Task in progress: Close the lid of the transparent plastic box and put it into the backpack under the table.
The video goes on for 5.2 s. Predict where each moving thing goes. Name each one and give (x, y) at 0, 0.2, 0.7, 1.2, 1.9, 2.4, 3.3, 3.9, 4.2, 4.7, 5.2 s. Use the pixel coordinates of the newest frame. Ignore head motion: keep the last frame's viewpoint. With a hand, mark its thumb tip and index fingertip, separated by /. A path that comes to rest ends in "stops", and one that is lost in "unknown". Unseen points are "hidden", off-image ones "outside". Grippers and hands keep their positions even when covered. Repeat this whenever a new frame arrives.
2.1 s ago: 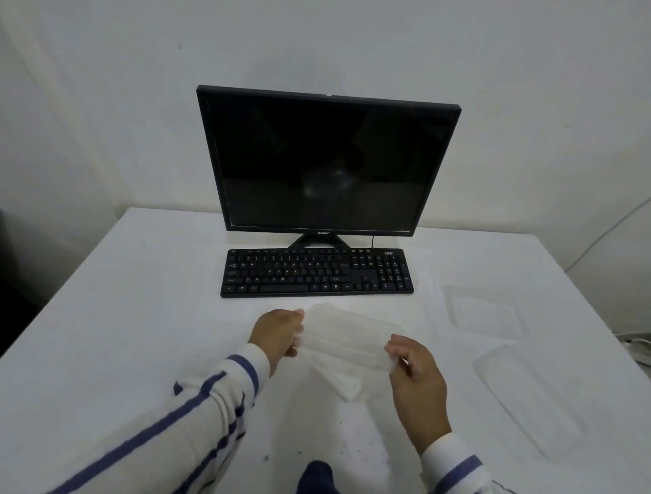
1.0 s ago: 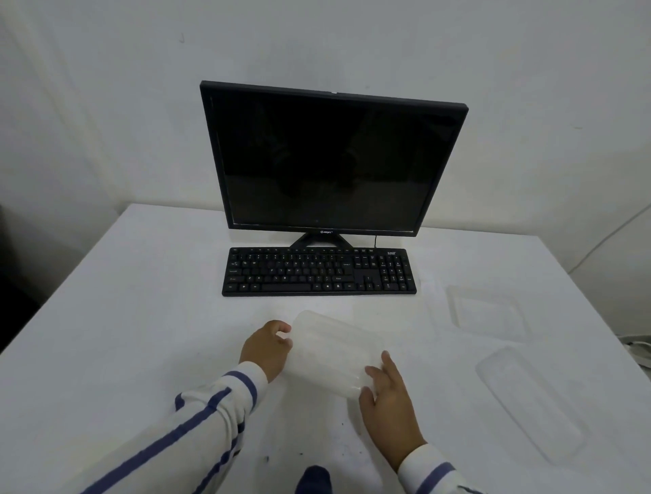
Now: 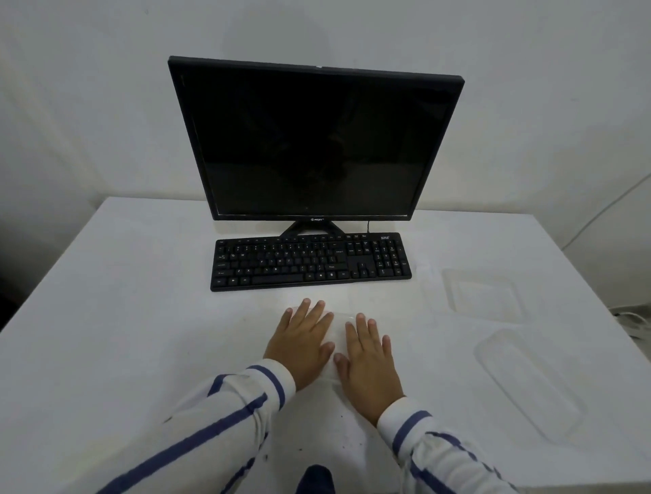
left hand: (335, 335)/(330, 306) (334, 341)/(330, 306) (337, 338)/(330, 304) (330, 334)/(313, 298) (332, 336)/(315, 300) (291, 306)/(293, 315) (334, 333)/(326, 302) (334, 333)/(326, 301) (335, 333)/(327, 301) (337, 348)/(337, 312) (337, 341)/(335, 308)
right hand: (343, 351)/(350, 316) (340, 350)/(351, 318) (336, 341)/(342, 309) (343, 342)/(361, 310) (336, 362)/(355, 326) (336, 355)/(356, 335) (334, 330)/(343, 307) (339, 337)/(354, 308) (335, 339)/(355, 319) (338, 347)/(353, 314) (329, 338)/(341, 304)

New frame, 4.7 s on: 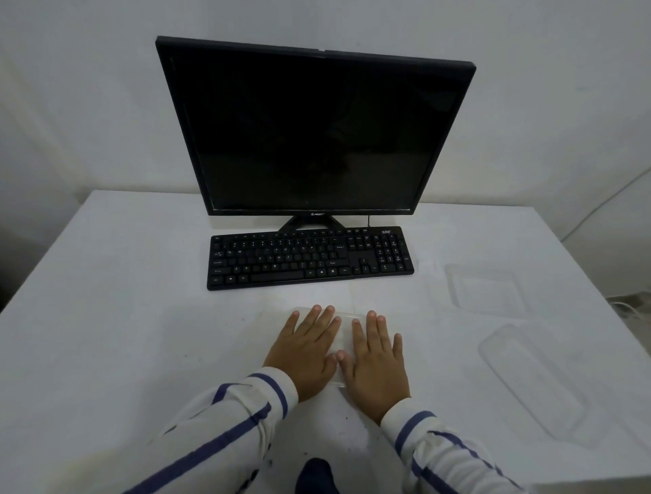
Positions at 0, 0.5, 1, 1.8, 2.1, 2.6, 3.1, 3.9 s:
transparent plastic box: (341, 352) (341, 352) (341, 352) (329, 350) (327, 350) (290, 376) (223, 469) outside
transparent plastic lid: (342, 346) (336, 343) (336, 346) (332, 344) (331, 341) (297, 362) (229, 437) outside
left hand: (342, 350)/(340, 311) (342, 342)/(338, 307) (330, 331)/(315, 298) (307, 322)/(297, 295) (288, 319)/(287, 330) (241, 332)/(246, 342) (145, 439)/(148, 429) outside
right hand: (343, 350)/(356, 313) (333, 338)/(344, 303) (339, 341)/(362, 308) (349, 349)/(365, 313) (356, 342)/(384, 316) (344, 344)/(348, 325) (284, 416)/(274, 403) outside

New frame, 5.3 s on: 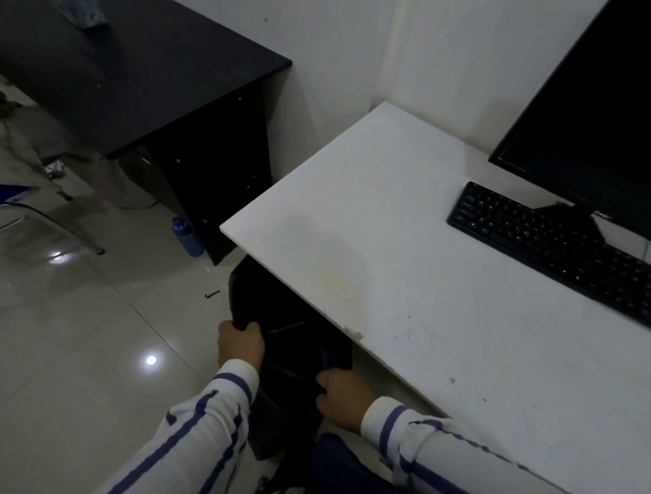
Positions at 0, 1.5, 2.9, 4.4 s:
left hand: (252, 325)/(244, 328) (613, 364)/(613, 359) outside outside
right hand: (321, 391)/(327, 400) (647, 444)/(645, 422) outside outside

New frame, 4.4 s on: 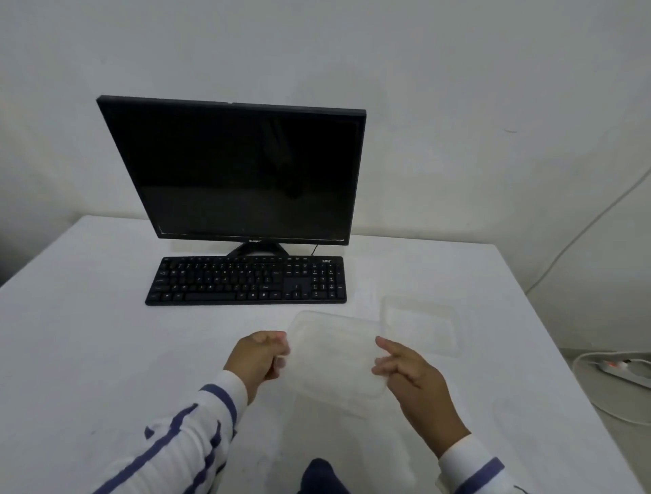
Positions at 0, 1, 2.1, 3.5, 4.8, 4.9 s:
left hand: (286, 343)/(289, 339) (292, 355)/(296, 351) (341, 357)/(333, 322) (329, 350)/(320, 359) (335, 347)/(328, 323) (329, 347)/(321, 317)
right hand: (387, 374)/(369, 374) (378, 388)/(375, 367) (342, 369)/(363, 337) (345, 367)/(366, 369) stops

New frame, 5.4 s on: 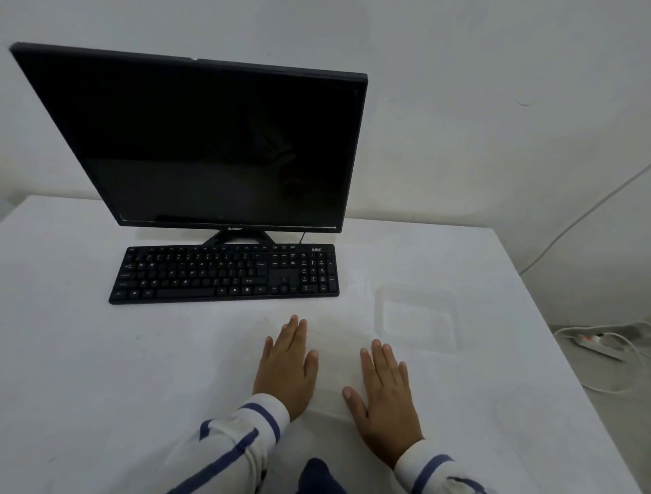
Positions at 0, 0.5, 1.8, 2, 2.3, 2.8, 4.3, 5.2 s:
transparent plastic box: (332, 378) (329, 378) outside outside outside outside hidden hidden
transparent plastic lid: (333, 371) (329, 373) outside outside outside outside hidden hidden
transparent plastic lid: (541, 440) (541, 440) hidden hidden hidden hidden hidden (553, 460)
left hand: (312, 344)/(301, 314) (288, 348)/(287, 357) outside outside outside outside (50, 408)/(65, 394) (419, 377)/(423, 376)
right hand: (343, 382)/(361, 345) (348, 382)/(369, 343) outside outside outside outside (86, 443)/(60, 437) (482, 417)/(504, 395)

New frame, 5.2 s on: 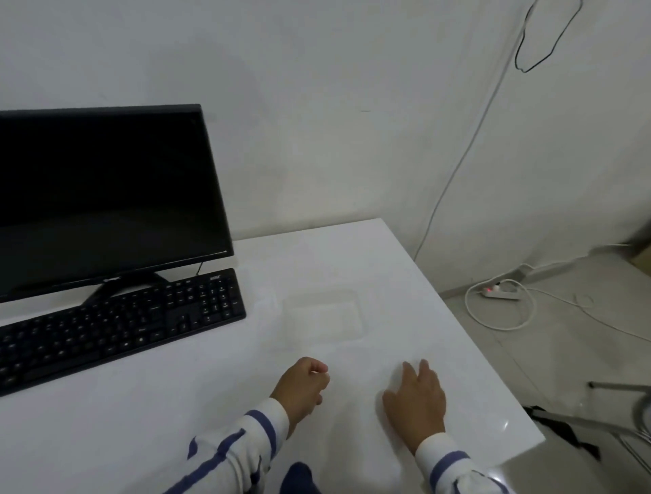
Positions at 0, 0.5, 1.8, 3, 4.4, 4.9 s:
transparent plastic box: (324, 316) (324, 316) (320, 315) (286, 358) stops
transparent plastic lid: (437, 402) (365, 405) (324, 375) (285, 350) stops
left hand: (323, 371)/(328, 368) (317, 379)/(319, 379) (290, 321)/(284, 321) (245, 350)/(240, 341) (279, 341)/(273, 314) (281, 342)/(270, 314)
right hand: (388, 386)/(405, 360) (301, 436)/(305, 399) (343, 341)/(324, 334) (302, 361)/(314, 336) (285, 356)/(298, 343) (293, 347)/(308, 313)

